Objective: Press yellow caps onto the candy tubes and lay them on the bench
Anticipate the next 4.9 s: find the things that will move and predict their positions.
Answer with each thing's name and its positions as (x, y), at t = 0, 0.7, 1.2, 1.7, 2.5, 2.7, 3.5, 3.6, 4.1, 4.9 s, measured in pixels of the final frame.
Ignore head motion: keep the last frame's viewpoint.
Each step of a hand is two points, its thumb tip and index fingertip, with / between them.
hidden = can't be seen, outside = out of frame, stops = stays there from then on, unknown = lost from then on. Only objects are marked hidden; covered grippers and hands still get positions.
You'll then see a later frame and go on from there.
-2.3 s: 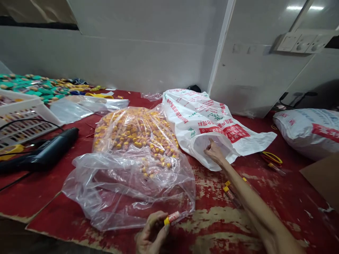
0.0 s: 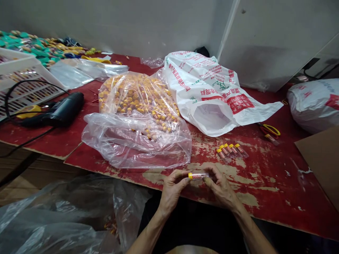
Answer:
yellow-capped candy tube: (196, 176) (195, 177) (213, 161) (218, 153) (217, 159) stops
yellow-capped candy tube: hidden hidden hidden hidden (158, 158) (165, 159) (195, 174) (195, 175) (192, 176) (203, 161)
left hand: (190, 178)/(190, 174) (191, 178)/(191, 175) (139, 146)/(143, 145) unknown
right hand: (203, 176)/(202, 171) (204, 178)/(203, 180) (218, 169)/(219, 166) (218, 153)/(217, 153) (199, 114)/(202, 109) (201, 122)/(205, 117) (198, 176)/(196, 173) (197, 175)/(196, 175) (197, 175)/(199, 181) (207, 168)/(206, 163)

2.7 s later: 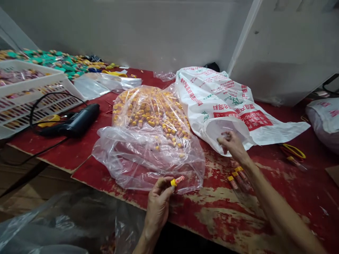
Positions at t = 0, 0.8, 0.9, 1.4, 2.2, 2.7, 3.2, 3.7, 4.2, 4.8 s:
yellow-capped candy tube: (177, 181) (212, 204) (211, 204) (207, 205) (218, 185) (221, 182) stops
yellow-capped candy tube: hidden hidden hidden hidden hidden (150, 157) (176, 179) (200, 192) (217, 207) (214, 209)
left hand: (175, 186)/(171, 179) (210, 213)/(208, 203) (210, 214)/(208, 205) (203, 209)/(202, 203) (155, 156)/(162, 152) (154, 156)/(154, 155) (174, 182)/(170, 177) (199, 197)/(194, 188) (212, 214)/(208, 204) (211, 217)/(209, 208)
right hand: (218, 140)/(220, 135) (219, 212)/(215, 206) (217, 210)/(215, 208) (216, 208)/(217, 216) (226, 197)/(224, 189) (230, 143)/(229, 143) (220, 129)/(223, 126) (229, 182)/(227, 176) (231, 215)/(226, 203) (231, 215)/(229, 222)

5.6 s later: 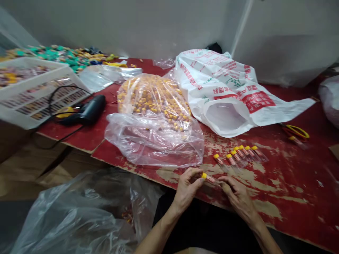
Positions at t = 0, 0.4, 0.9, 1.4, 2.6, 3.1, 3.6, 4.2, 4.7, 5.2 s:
yellow-capped candy tube: (210, 179) (207, 175) (216, 168) (220, 168) stops
yellow-capped candy tube: hidden hidden hidden hidden (204, 166) (217, 178) (213, 180) (213, 181) (213, 180) (211, 185)
left hand: (204, 179)/(205, 173) (205, 178)/(210, 176) (182, 140)/(183, 139) (180, 137)/(180, 139) (198, 167)/(197, 161) (210, 182)/(208, 174) (208, 183)/(208, 177) (208, 183)/(209, 178) (207, 182)/(208, 178) (205, 183)/(207, 180)
right hand: (220, 182)/(216, 182) (207, 180)/(207, 171) (217, 172)/(217, 163) (230, 123)/(229, 125) (229, 165)/(229, 160) (229, 183)/(227, 175) (225, 181)/(223, 184) (226, 181)/(228, 193) (224, 185)/(220, 183) (218, 186)/(215, 188)

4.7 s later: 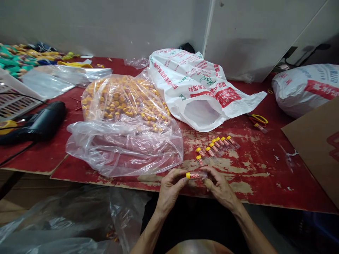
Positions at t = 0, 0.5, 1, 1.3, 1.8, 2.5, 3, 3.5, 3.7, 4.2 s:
yellow-capped candy tube: (194, 175) (194, 180) (194, 166) (192, 166) (192, 165) stops
yellow-capped candy tube: hidden hidden hidden hidden hidden (144, 155) (163, 162) (191, 169) (195, 172) (190, 175)
left hand: (188, 178)/(189, 174) (186, 180)/(188, 176) (134, 144)/(139, 143) (139, 135)/(141, 135) (134, 135)/(133, 136) (141, 155)/(138, 152) (159, 165)/(156, 160) (183, 172)/(181, 166) (187, 176)/(186, 169) (183, 177)/(182, 172)
right hand: (203, 177)/(200, 177) (199, 180)/(197, 182) (196, 172)/(196, 163) (192, 170)/(196, 162) (192, 166)/(192, 158) (188, 123)/(190, 121) (201, 124)/(203, 124) (203, 170)/(202, 163) (200, 176)/(198, 169) (197, 179)/(195, 172)

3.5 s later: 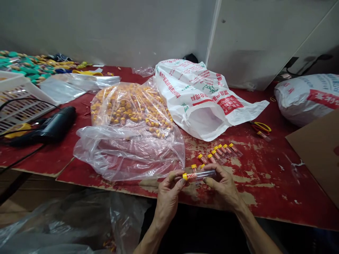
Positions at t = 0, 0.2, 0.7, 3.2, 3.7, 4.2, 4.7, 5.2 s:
yellow-capped candy tube: (193, 176) (197, 180) (192, 183) hidden hidden (227, 203) (242, 194) (240, 193)
right hand: (204, 179)/(204, 171) (201, 185)/(200, 177) (198, 187)/(197, 180) unknown

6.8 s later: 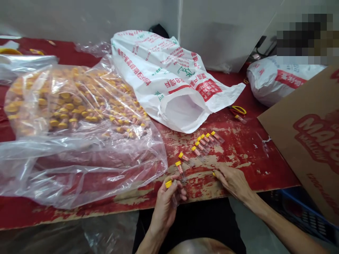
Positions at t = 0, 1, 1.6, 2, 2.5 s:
yellow-capped candy tube: (216, 175) (173, 192) (181, 186) (174, 193) (168, 194)
yellow-capped candy tube: (181, 169) (213, 177) (217, 177) (178, 191) (168, 199)
yellow-capped candy tube: (172, 190) (165, 198) (175, 188) (170, 199) (160, 202)
left hand: (179, 180)/(178, 177) (170, 189)/(171, 179) (182, 182)/(180, 171) (180, 193)/(175, 180) (163, 194)/(169, 184)
right hand: (215, 171)/(216, 175) (211, 176)/(215, 180) (215, 168)/(220, 177) (185, 197)/(180, 189) (185, 165)/(186, 163)

